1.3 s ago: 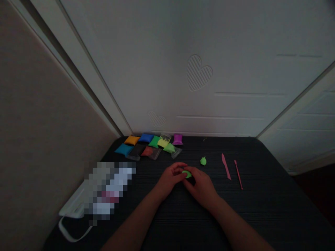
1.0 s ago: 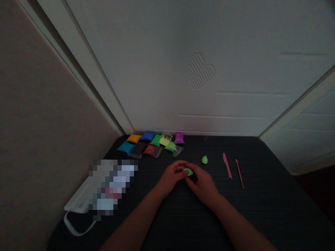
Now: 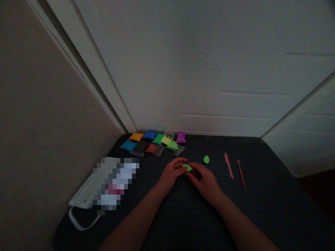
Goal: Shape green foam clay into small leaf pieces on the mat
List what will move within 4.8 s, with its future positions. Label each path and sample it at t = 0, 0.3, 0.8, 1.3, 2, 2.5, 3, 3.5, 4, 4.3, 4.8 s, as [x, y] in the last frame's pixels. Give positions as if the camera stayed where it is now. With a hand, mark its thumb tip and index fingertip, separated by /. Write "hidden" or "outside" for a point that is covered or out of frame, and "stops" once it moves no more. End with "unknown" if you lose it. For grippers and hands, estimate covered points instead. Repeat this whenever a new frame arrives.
left hand: [188, 168]/[187, 161] [188, 167]/[187, 163] [189, 168]/[187, 165] [190, 169]/[190, 166] [188, 168]/[188, 166] [189, 169]/[189, 167] [190, 170]/[188, 161] [190, 170]/[186, 158] [189, 169]/[186, 158] [188, 169]/[185, 158] [189, 169]/[189, 166]
right hand: [190, 174]/[188, 165] [194, 168]/[192, 166] [195, 166]/[191, 165] [193, 169]/[191, 169] [195, 168]/[193, 168] [193, 171]/[192, 170] [195, 168]/[194, 168] stops

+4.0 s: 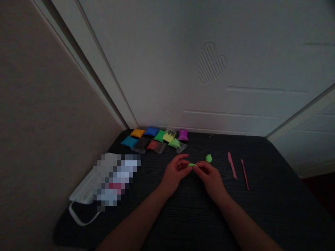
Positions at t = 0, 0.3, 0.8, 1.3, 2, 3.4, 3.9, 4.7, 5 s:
left hand: [192, 168]/[188, 156] [191, 168]/[187, 156] [191, 168]/[192, 165] [191, 167]/[192, 165] [192, 168]/[192, 166] [193, 168]/[195, 167] [194, 168]/[195, 167] [192, 166]/[193, 165] [191, 165]/[192, 163]

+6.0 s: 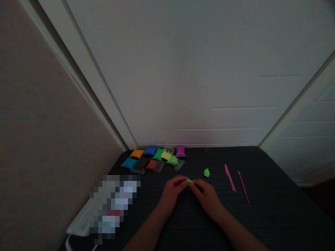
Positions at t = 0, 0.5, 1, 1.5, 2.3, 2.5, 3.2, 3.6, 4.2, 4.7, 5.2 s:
left hand: [188, 182]/[190, 180] [189, 183]/[190, 180] [188, 183]/[190, 179] [189, 183]/[189, 181] [189, 183]/[190, 181] [189, 184]/[190, 181] [188, 183]/[189, 176] [192, 190]/[193, 178] [194, 191]/[196, 182] [191, 186]/[192, 180] [184, 179]/[184, 175]
right hand: [192, 184]/[188, 186] [193, 184]/[188, 184] [191, 187]/[188, 188] [191, 186]/[188, 188] [191, 186]/[189, 190] [192, 185]/[189, 187] [194, 183]/[192, 188] [194, 183]/[192, 189] [193, 185]/[191, 190] [194, 183]/[192, 188] [195, 184]/[194, 177]

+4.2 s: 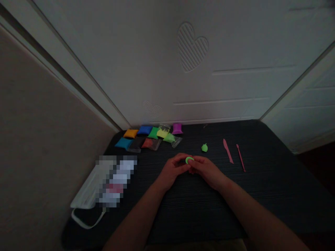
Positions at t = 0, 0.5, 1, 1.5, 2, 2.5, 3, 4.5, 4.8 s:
flat green clay leaf: [189, 160] [191, 157] [184, 153] [187, 155] [186, 157] [183, 159] stops
left hand: [191, 166]/[192, 158] [187, 161]/[189, 156] [180, 156]/[181, 151] [186, 160]/[185, 152] [186, 160]/[187, 156] [182, 158]/[183, 158] [174, 153]/[177, 150] [201, 144]/[199, 143] [200, 141]/[198, 141]
right hand: [189, 161]/[187, 166] [191, 159]/[188, 163] [192, 160]/[190, 153] [194, 158]/[192, 156] [193, 160]/[191, 155] [206, 147]/[204, 143] [201, 150]/[202, 145] [202, 147]/[200, 144] [202, 146]/[201, 145]

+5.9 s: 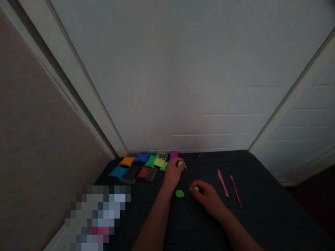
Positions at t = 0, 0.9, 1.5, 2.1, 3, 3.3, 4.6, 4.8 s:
green clay lump: [180, 164] [194, 173] [189, 166] [191, 172] [197, 178] stops
small green clay bit: [196, 188] [207, 179] [207, 179] [207, 179] [205, 179] [206, 179] [206, 181] [209, 180]
left hand: [186, 164]/[186, 162] [199, 173]/[198, 172] [192, 167]/[190, 163] [195, 173]/[194, 170] [199, 172]/[198, 174] [201, 179]/[199, 176] [197, 180]/[200, 176] [198, 179]/[200, 176]
right hand: [194, 188]/[191, 187] [201, 176]/[198, 174] [208, 175]/[208, 171] [208, 181]/[208, 174] [200, 179]/[198, 173] [200, 179]/[198, 175] [204, 176]/[202, 174] [202, 178]/[200, 178]

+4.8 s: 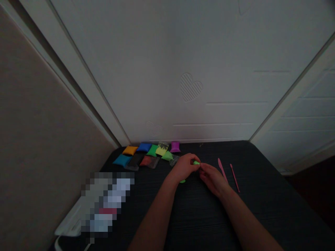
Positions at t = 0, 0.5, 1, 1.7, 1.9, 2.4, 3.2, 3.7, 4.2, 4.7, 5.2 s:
flat green clay leaf: [183, 181] [183, 181] [183, 181] [183, 181] [183, 181] [183, 181] [186, 177] [184, 175] stops
green clay lump: [196, 163] [188, 158] [195, 167] [198, 162] [197, 165] [194, 163] stops
small green clay bit: [209, 167] [218, 165] [213, 166] [206, 168] [207, 166] [205, 163] [199, 167] [194, 170] stops
left hand: [198, 166]/[200, 163] [190, 161]/[191, 159] [197, 170]/[199, 167] [197, 165]/[200, 161] [197, 167]/[199, 162] [190, 166]/[193, 161] [186, 177]/[185, 174] [184, 178]/[184, 170] [185, 178]/[186, 177] [185, 178]/[186, 176] [184, 176]/[185, 173]
right hand: [202, 165]/[200, 165] [216, 157]/[217, 161] [212, 158]/[209, 158] [204, 163]/[202, 162] [203, 165]/[201, 162] [207, 161]/[202, 160] [196, 173]/[192, 168] [187, 179]/[185, 178] [189, 176]/[187, 175] [190, 177]/[188, 178] [189, 177]/[188, 178]

